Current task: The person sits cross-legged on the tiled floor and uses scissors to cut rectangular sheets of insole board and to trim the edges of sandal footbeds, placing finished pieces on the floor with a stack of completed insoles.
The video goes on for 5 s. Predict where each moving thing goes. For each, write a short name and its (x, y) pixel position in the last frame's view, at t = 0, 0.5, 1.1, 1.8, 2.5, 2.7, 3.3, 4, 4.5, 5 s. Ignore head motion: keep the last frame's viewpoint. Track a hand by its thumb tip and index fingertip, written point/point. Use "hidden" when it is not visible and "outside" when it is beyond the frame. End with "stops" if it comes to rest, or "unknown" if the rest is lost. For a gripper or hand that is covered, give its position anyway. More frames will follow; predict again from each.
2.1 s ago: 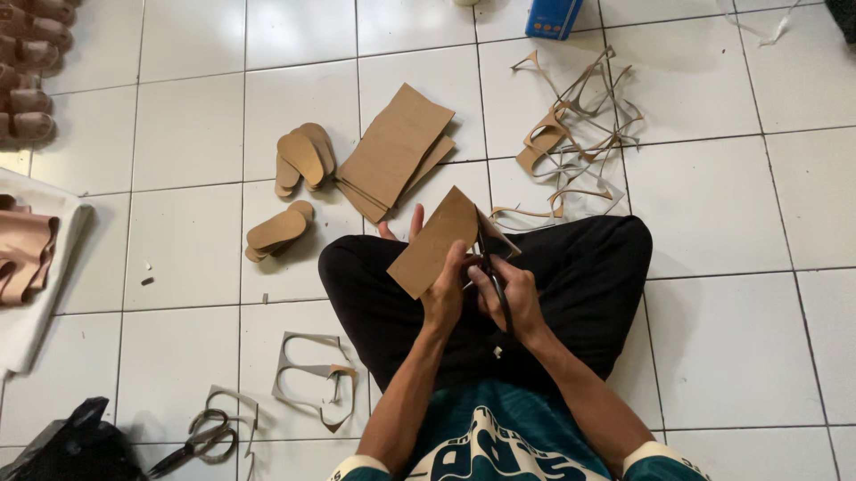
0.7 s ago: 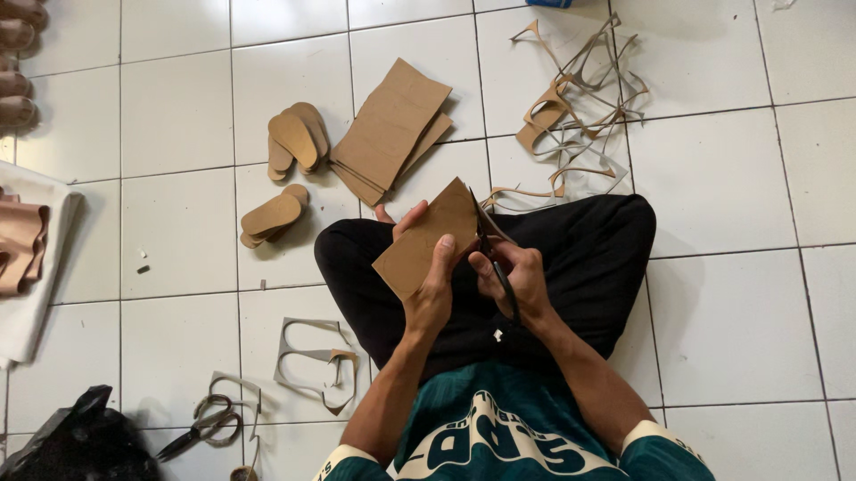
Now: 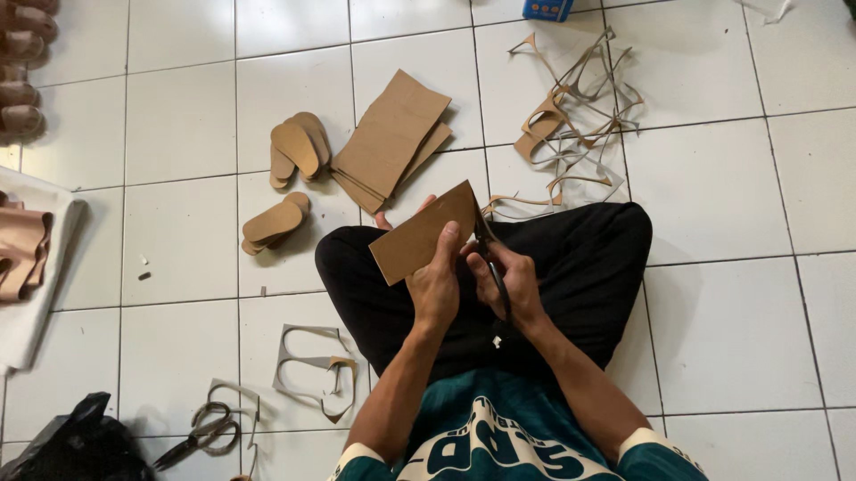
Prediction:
tan insole board piece: (425, 235) (422, 242) (420, 234) (419, 237) (416, 231) (416, 229) (422, 216) (419, 214) (420, 210) (425, 206)
left hand: (451, 229)/(400, 208) (447, 238)/(385, 214) (442, 234)/(391, 213) (444, 238)/(434, 218) (445, 236)/(444, 227) (443, 238)/(444, 227) (446, 231)/(434, 212) (442, 235)/(432, 214) (441, 234)/(434, 209) (441, 232)/(434, 206)
right hand: (469, 257)/(470, 257) (469, 259)/(467, 250) (469, 262)/(467, 259) (470, 263)/(468, 260) (472, 271)/(471, 267) (474, 274)/(475, 270) (465, 258)/(465, 246) (465, 269)/(466, 264) (467, 273)/(467, 269) (468, 274)/(473, 276)

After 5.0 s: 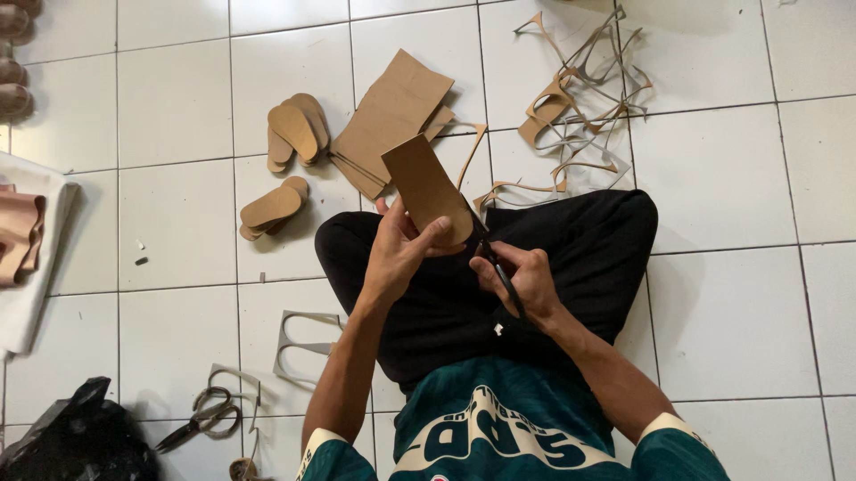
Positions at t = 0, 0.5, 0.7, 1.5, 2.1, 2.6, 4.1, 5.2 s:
black scissors: (492, 258) (488, 259) (490, 259) (486, 268) (491, 262) (497, 265) (502, 273) (498, 266)
tan insole board piece: (428, 192) (431, 200) (432, 203) (426, 199) (444, 218) (450, 221) (462, 243) (469, 263)
left hand: (444, 219)/(437, 193) (439, 218)/(437, 197) (442, 221)/(440, 198) (430, 203)/(425, 183) (446, 224)/(443, 202) (451, 225)/(448, 204) (454, 225)/(455, 207) (463, 235)/(466, 219)
right hand: (471, 262)/(476, 264) (467, 262)/(469, 255) (469, 261)/(470, 259) (470, 269)/(465, 249) (471, 265)/(471, 246) (479, 264)/(476, 257) (472, 265)/(473, 241) (476, 264)/(472, 245)

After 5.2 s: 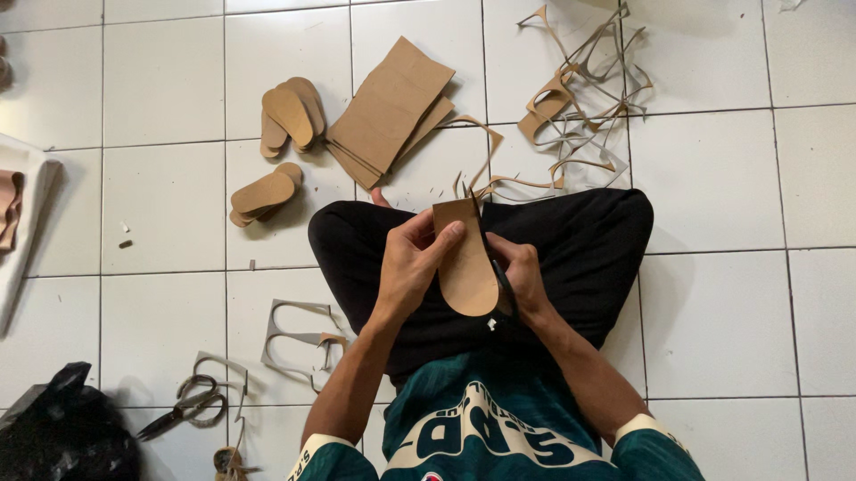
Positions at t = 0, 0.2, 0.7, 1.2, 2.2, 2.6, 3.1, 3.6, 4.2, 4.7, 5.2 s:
black scissors: (494, 261) (493, 258) (495, 257) (491, 256) (489, 247) (469, 241) (473, 243) (479, 243) (480, 245) stops
tan insole board piece: (465, 257) (466, 261) (467, 266) (454, 268) (434, 231) (409, 223) stops
left hand: (460, 228)/(463, 212) (463, 229)/(466, 213) (467, 233)/(472, 223) (464, 235)/(468, 230) (454, 228)/(425, 179) (436, 206)/(395, 179) (441, 216)/(380, 192) (441, 217)/(373, 193) (437, 214)/(371, 192) (441, 220)/(373, 193) (442, 220)/(370, 193)
right hand: (472, 258)/(468, 238) (474, 255)/(469, 239) (478, 253)/(472, 234) (478, 262)/(477, 254) (472, 245)/(470, 245) (450, 243)/(448, 224) (451, 240)/(454, 228) (458, 243)/(458, 233) (458, 247)/(458, 239) stops

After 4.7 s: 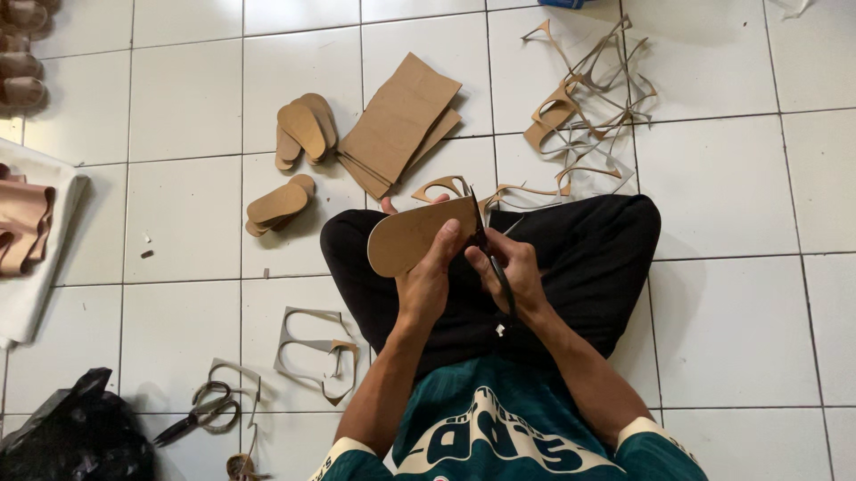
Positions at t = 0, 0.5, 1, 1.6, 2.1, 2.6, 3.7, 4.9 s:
black scissors: (488, 253) (490, 255) (492, 239) (490, 239) (502, 225) (489, 226) (481, 249) (485, 256)
tan insole board piece: (420, 237) (419, 234) (428, 202) (421, 193) (445, 196) (426, 201) (409, 223) (407, 215)
left hand: (448, 226)/(382, 201) (449, 226)/(379, 201) (451, 198)/(442, 183) (447, 191)/(433, 173) (473, 194)/(460, 169) (452, 195)/(446, 175) (443, 224)/(435, 200) (440, 224)/(435, 204)
right hand: (466, 250)/(470, 250) (469, 254)/(469, 251) (479, 243)/(465, 231) (482, 232)/(465, 223) (488, 224)/(484, 224) (470, 232)/(469, 223) (462, 255)/(463, 240) (466, 265)/(464, 250)

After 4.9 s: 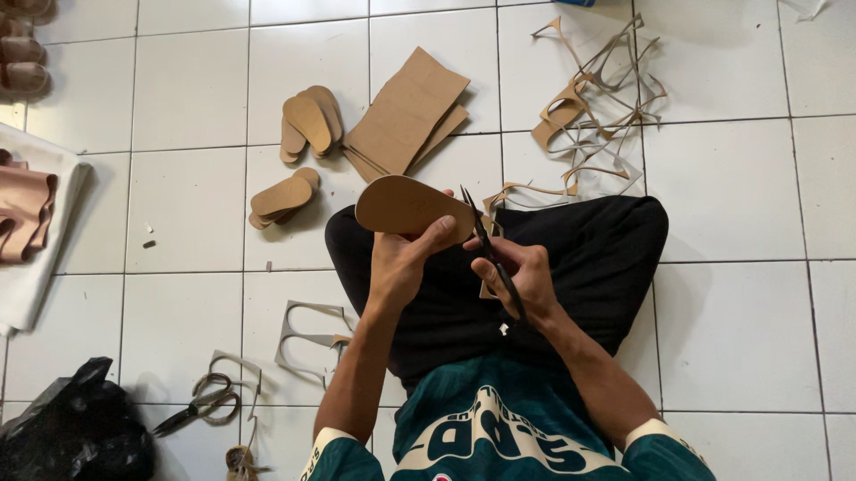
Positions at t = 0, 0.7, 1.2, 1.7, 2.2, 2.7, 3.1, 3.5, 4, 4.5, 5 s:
black scissors: (491, 254) (486, 253) (487, 253) (490, 257) (493, 261) (493, 262) (501, 248) (508, 245) (501, 258) (494, 266) (519, 246)
tan insole board piece: (413, 211) (417, 207) (419, 203) (421, 202) (423, 203) (424, 203) (405, 203) (450, 245) (404, 238) (400, 251) (399, 238)
left hand: (446, 221)/(441, 201) (447, 223)/(444, 216) (449, 223)/(445, 212) (447, 222)/(444, 207) (451, 224)/(444, 211) (450, 225)/(446, 211) (434, 211)/(427, 198) (448, 236)/(437, 229) (424, 235)/(392, 199) (420, 247)/(392, 202) (410, 238)/(391, 204)
right hand: (471, 263)/(469, 248) (470, 260)/(465, 245) (471, 265)/(472, 256) (471, 268)/(469, 253) (473, 270)/(475, 260) (472, 274)/(476, 269) (484, 252)/(477, 251) (498, 247)/(482, 248) (478, 274)/(497, 246) (476, 301)/(497, 254) (486, 262)/(494, 235)

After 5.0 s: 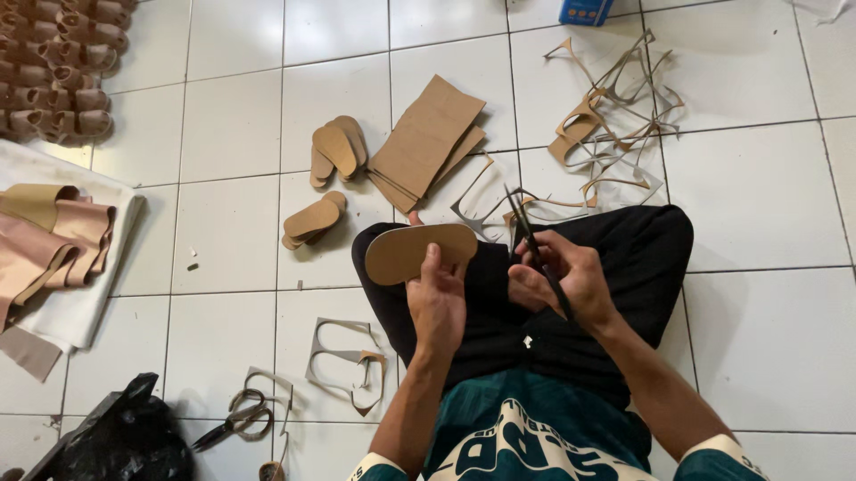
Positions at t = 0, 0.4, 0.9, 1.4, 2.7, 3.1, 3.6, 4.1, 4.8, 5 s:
black scissors: (538, 257) (531, 219) (550, 254) (518, 287) (558, 266) (560, 260) (499, 269) (510, 281) (558, 268) (551, 277)
tan insole board piece: (420, 253) (497, 271) (484, 277) (481, 296) (476, 288) (426, 242) (477, 288) (478, 296) (256, 118) (334, 148)
left hand: (431, 252)/(412, 221) (505, 311)/(497, 273) (474, 254)/(475, 237) (471, 274)/(472, 261) (469, 259)/(463, 240) (415, 221)/(409, 206) (455, 255)/(456, 245) (463, 265)/(462, 254) (280, 170)/(247, 162) (353, 157)/(325, 165)
right hand: (505, 273)/(513, 247) (502, 240)/(515, 207) (523, 267)/(538, 236) (518, 322)/(527, 276) (537, 283)/(550, 256) (540, 270)/(547, 260) (520, 284)/(510, 257) (516, 309)/(521, 270) (538, 278)/(547, 256) (536, 283)/(542, 270)

